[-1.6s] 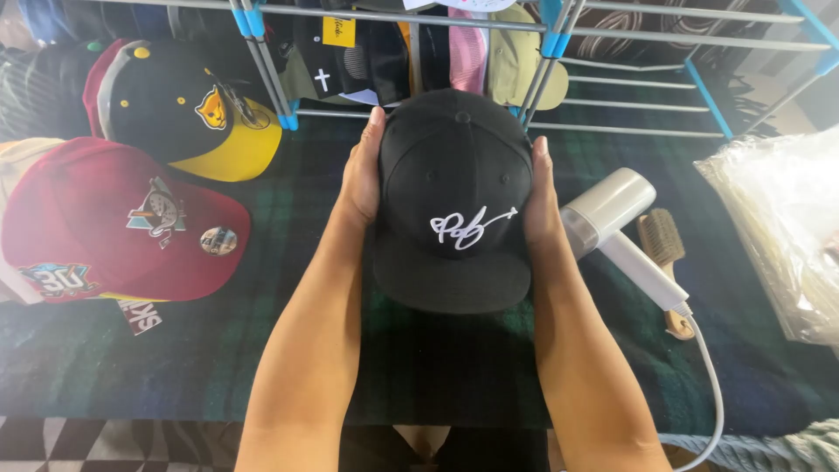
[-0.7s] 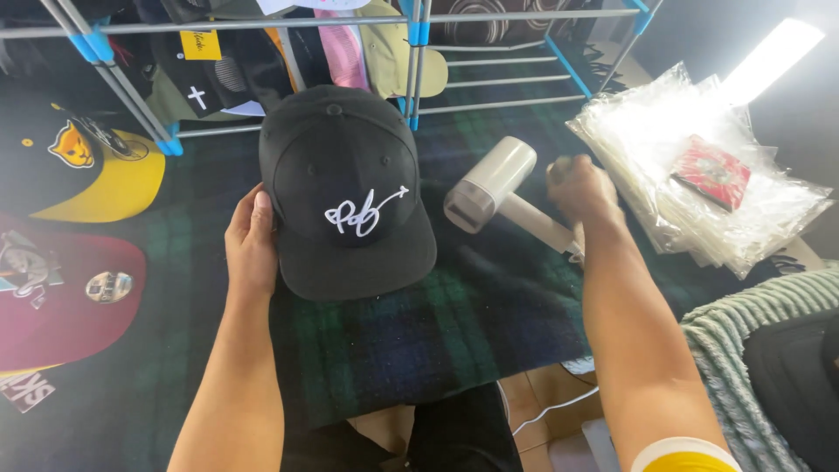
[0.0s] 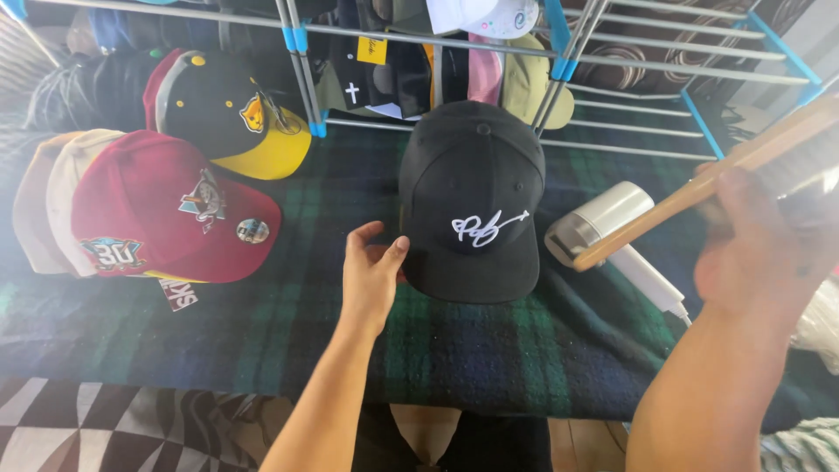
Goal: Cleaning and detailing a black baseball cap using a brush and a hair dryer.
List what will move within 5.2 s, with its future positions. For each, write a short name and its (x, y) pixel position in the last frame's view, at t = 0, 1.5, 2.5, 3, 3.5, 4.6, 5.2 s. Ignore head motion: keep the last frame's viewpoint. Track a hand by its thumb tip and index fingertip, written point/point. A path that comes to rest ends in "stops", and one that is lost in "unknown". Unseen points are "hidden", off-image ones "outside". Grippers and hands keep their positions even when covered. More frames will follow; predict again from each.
wooden brush: (747, 155) (386, 160) (372, 223) (388, 147) (429, 142) (390, 219) (375, 249)
left hand: (404, 236)/(383, 228) (362, 187)/(378, 176) (372, 256)/(368, 237) (374, 176)/(382, 158) (417, 200)/(417, 153) (391, 261)/(379, 234) (356, 279)/(351, 255)
right hand: (730, 175)/(750, 167) (516, 192)/(530, 156) (519, 193)/(529, 158) (516, 196)/(531, 161) (520, 195)/(535, 158) (517, 198)/(530, 164) (522, 200)/(535, 171)

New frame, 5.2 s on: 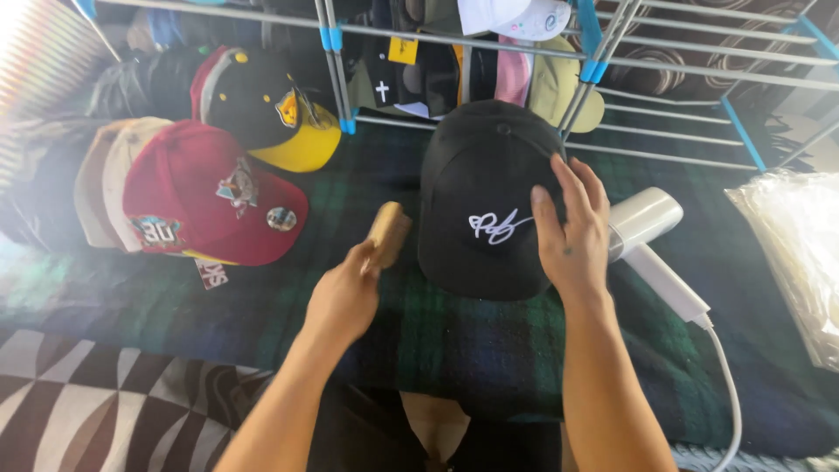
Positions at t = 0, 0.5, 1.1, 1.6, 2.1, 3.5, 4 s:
wooden brush: (387, 239) (417, 443) (400, 461) (499, 176) (428, 216) (595, 135) (588, 147)
left hand: (368, 267)/(365, 244) (408, 463)/(406, 457) (362, 463)/(373, 447) (447, 229)/(468, 187) (402, 267)/(406, 241) (445, 269)/(454, 267) (444, 273)/(453, 270)
right hand: (533, 193)/(547, 164) (437, 415)/(436, 438) (452, 460)/(438, 459) (535, 240)/(550, 204) (550, 251)/(552, 222) (603, 188)/(599, 167) (594, 206)/(598, 176)

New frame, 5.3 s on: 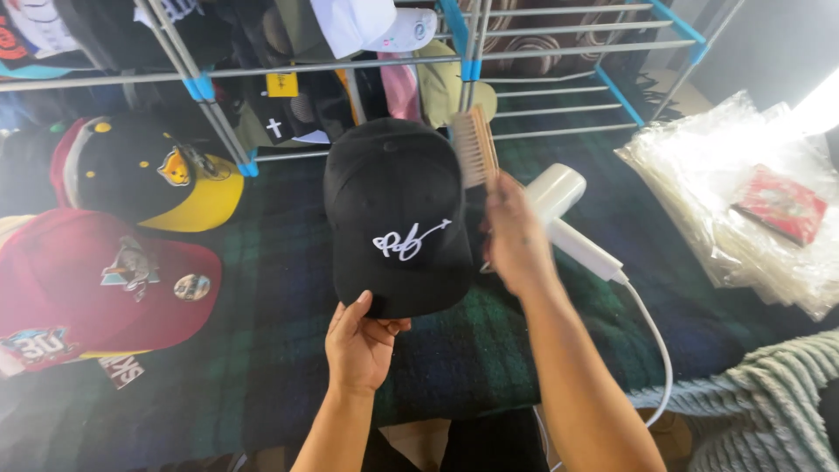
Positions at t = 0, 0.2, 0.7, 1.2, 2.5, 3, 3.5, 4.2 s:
wooden brush: (476, 149) (488, 201) (482, 208) (452, 142) (362, 276) (347, 282) (341, 287) (346, 303)
left hand: (371, 292)/(380, 285) (370, 292)/(376, 285) (370, 292)/(377, 283) (366, 294)/(371, 284) (339, 294)/(393, 282) (298, 309)/(364, 270) (285, 310)/(366, 273) (357, 294)/(384, 292)
right hand: (497, 191)/(490, 178) (503, 227)/(499, 217) (501, 238)/(500, 216) (488, 190)/(487, 162) (422, 289)/(408, 275) (396, 307)/(379, 282) (399, 319)/(376, 285) (416, 315)/(407, 316)

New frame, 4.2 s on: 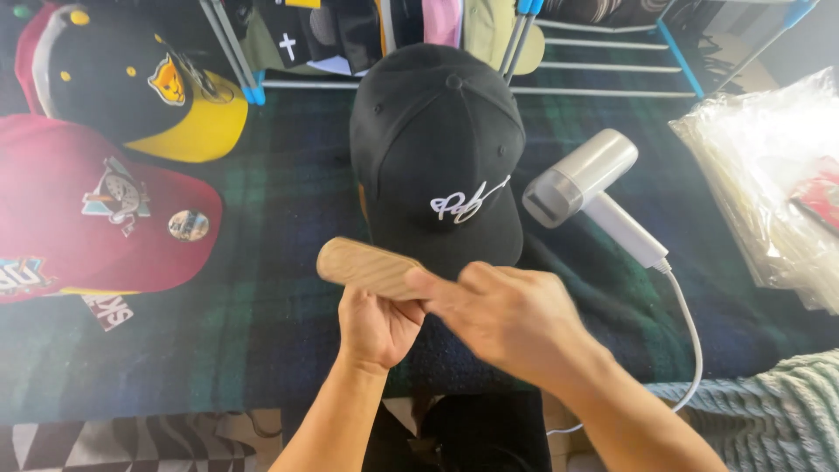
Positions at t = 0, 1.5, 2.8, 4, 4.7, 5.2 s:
wooden brush: (372, 270) (500, 270) (540, 212) (503, 134) (512, 165) (512, 94)
left hand: (378, 258)/(409, 259) (365, 236)/(394, 224) (352, 236)/(387, 228) (352, 237)/(386, 229) (360, 236)/(388, 224) (361, 236)/(388, 224)
right hand: (452, 293)/(442, 292) (554, 304)/(549, 279) (591, 226)/(580, 224) (519, 205)/(526, 168) (537, 236)/(547, 199) (566, 158)/(564, 121)

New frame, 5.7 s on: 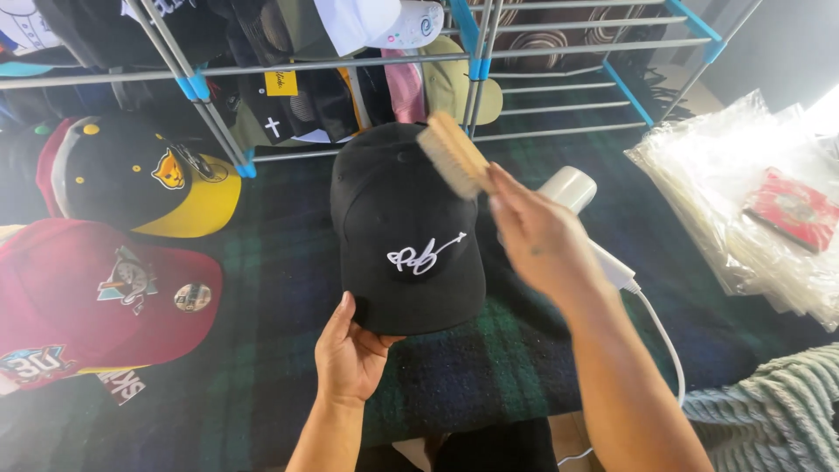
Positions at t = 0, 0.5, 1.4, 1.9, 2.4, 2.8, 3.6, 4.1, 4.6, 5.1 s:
wooden brush: (456, 156) (472, 163) (509, 177) (526, 132) (478, 141) (463, 145) (505, 195) (520, 186) (494, 212) (399, 212)
right hand: (500, 206)/(494, 166) (513, 214)/(506, 175) (555, 214)/(538, 184) (562, 191)/(548, 158) (537, 192)/(520, 156) (517, 194)/(504, 157) (514, 250)/(517, 222) (533, 250)/(531, 217) (512, 228)/(507, 222) (462, 264)/(441, 224)

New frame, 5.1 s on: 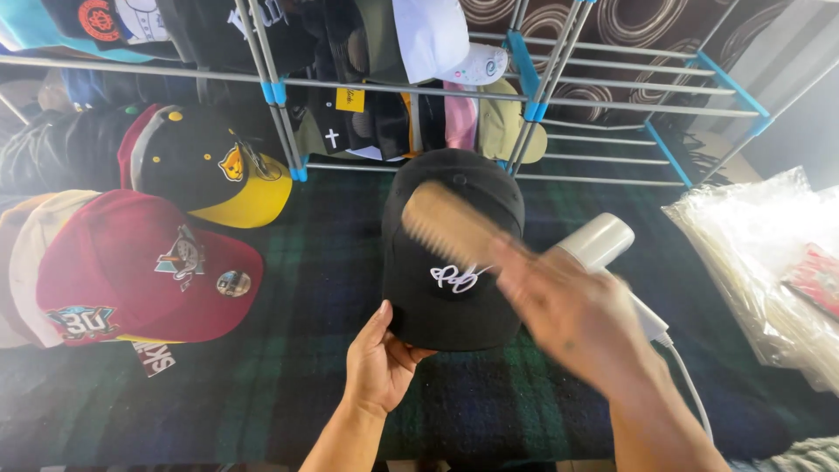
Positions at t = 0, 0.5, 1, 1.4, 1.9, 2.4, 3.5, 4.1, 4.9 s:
wooden brush: (455, 228) (491, 177) (570, 189) (533, 187) (468, 238) (491, 171) (415, 178) (365, 185) (364, 265)
left hand: (387, 302)/(410, 297) (386, 301)/(412, 291) (388, 303)/(413, 295) (387, 303)/(414, 295) (388, 302)/(411, 291) (390, 300)/(415, 295) (390, 204)/(391, 177) (365, 219)/(352, 194) (368, 277)/(367, 271)
right hand: (510, 286)/(493, 245) (552, 216)/(538, 175) (597, 205)/(577, 178) (556, 227)/(550, 214) (530, 277)/(522, 247) (544, 201)/(536, 174) (528, 234)/(526, 224) (523, 237)/(532, 212) (516, 239)/(532, 209)

